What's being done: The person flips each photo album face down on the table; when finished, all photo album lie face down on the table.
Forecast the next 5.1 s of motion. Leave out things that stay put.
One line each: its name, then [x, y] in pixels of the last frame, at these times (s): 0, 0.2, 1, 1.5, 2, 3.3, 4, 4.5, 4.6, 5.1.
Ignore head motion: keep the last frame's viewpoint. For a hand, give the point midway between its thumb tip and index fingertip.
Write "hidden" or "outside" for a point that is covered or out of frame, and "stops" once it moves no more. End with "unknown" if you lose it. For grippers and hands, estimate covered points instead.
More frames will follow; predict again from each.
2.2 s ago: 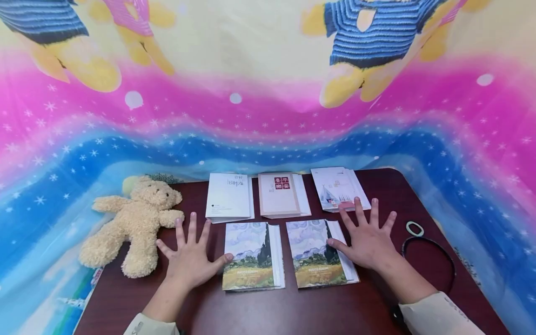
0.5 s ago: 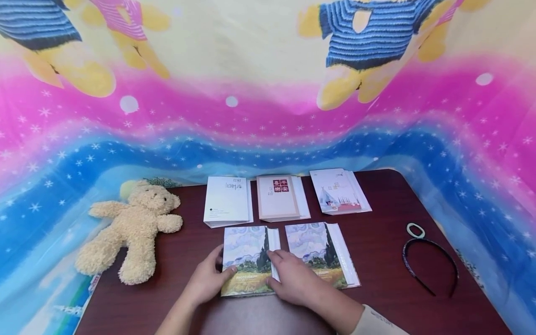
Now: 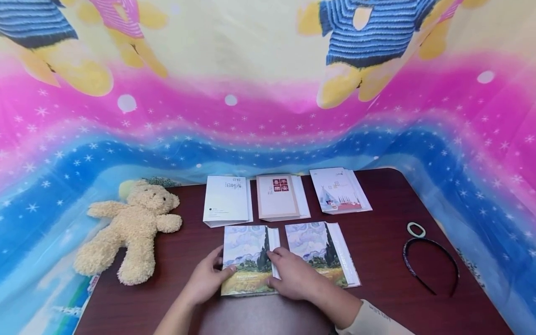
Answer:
landscape painting photo album with green spine: [250, 260] [249, 258] [249, 256] [248, 255] [245, 255] [246, 253] [242, 253] stops
left hand: [233, 258] [235, 258] [234, 255] [234, 254] [235, 254] [238, 253] [239, 250] stops
right hand: [268, 267] [268, 267] [265, 267] [262, 267] [258, 265] [240, 233] [238, 228] [242, 227] [243, 227] [250, 227]

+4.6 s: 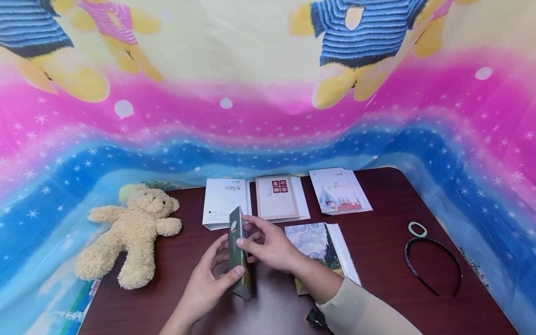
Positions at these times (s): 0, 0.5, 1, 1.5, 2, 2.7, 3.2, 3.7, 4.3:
landscape painting photo album with green spine: [240, 253] [242, 251] [248, 252] [250, 255] [251, 259] [248, 262] [243, 264] stops
left hand: [238, 251] [240, 251] [246, 256] [249, 262] [248, 266] [243, 268] [239, 270] stops
right hand: [241, 230] [248, 229] [257, 230] [264, 235] [271, 239] [271, 246] [267, 249] [266, 251] [272, 252]

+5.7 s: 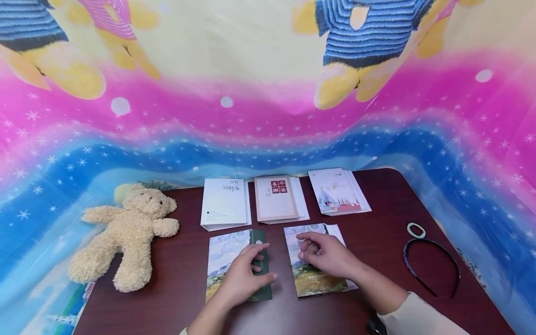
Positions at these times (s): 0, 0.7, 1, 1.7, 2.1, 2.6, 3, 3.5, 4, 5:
landscape painting photo album with green spine: [320, 259] [320, 259] [320, 259] [321, 258] [322, 258] [323, 258] [322, 257] [320, 256] [317, 254] [307, 251]
left hand: [276, 260] [288, 260] [295, 262] [300, 263] [300, 263] [304, 264] [306, 261] [306, 260] stops
right hand: [300, 248] [321, 246] [330, 245] [341, 247] [341, 250] [339, 251] [337, 251] [335, 252] [331, 251] [317, 250]

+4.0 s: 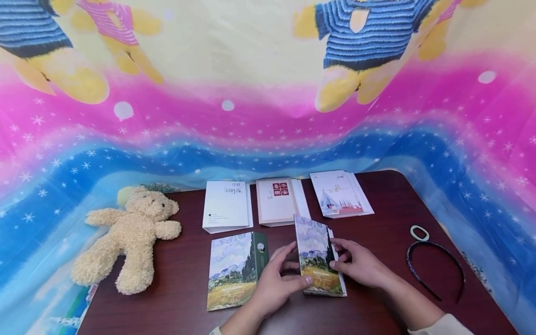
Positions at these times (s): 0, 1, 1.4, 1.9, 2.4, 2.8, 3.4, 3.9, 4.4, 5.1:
landscape painting photo album with green spine: [319, 257] [308, 253] [305, 253] [303, 252] [302, 251] [303, 251] [308, 250] [315, 251] [319, 251] [324, 250]
left hand: [307, 260] [306, 260] [306, 260] [308, 261] [310, 260] [312, 260] [320, 261] [327, 262] [326, 259] [329, 263]
right hand: [333, 254] [319, 253] [315, 253] [312, 249] [309, 237] [308, 230] [314, 223] [318, 223] [322, 225] [331, 224]

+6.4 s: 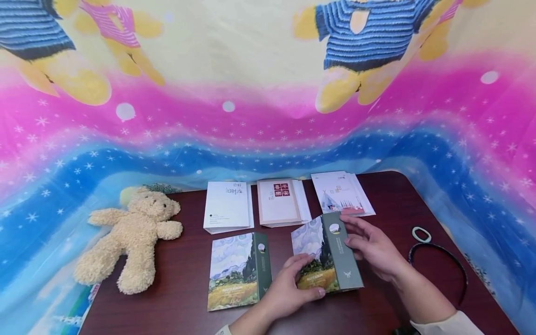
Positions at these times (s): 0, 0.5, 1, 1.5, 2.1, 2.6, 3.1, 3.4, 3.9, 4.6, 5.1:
landscape painting photo album with green spine: [327, 254] [325, 257] [322, 259] [317, 260] [310, 262] stops
left hand: [323, 275] [317, 276] [313, 276] [309, 276] [303, 276] [301, 276] [293, 268] [284, 260] [265, 244] [239, 231] [222, 228]
right hand: [345, 229] [346, 231] [345, 235] [340, 239] [334, 245] [332, 245] [324, 238] [315, 236] [299, 233] [277, 225] [263, 220]

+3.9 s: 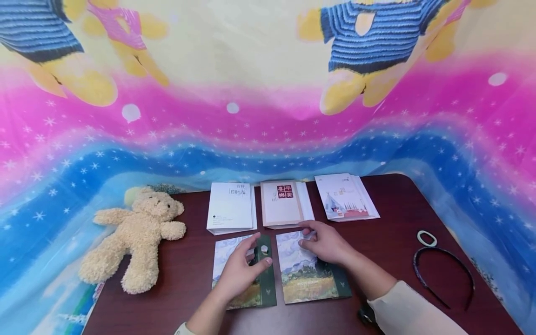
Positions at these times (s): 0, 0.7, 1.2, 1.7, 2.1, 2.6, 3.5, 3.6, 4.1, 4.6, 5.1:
white photo album with dark lettering: [231, 207] [231, 207] [231, 207] [231, 207] [231, 207] [232, 208] [230, 205] [229, 205] [227, 203] [225, 201] [223, 199]
left hand: [268, 246] [242, 233] [226, 229] [214, 225] [213, 224] [216, 222] [214, 219] [214, 219] [213, 215] [213, 210] [212, 208]
right hand: [302, 235] [280, 227] [266, 221] [252, 216] [246, 216] [245, 217] [244, 218] [244, 218] [241, 218] [237, 219] [234, 217]

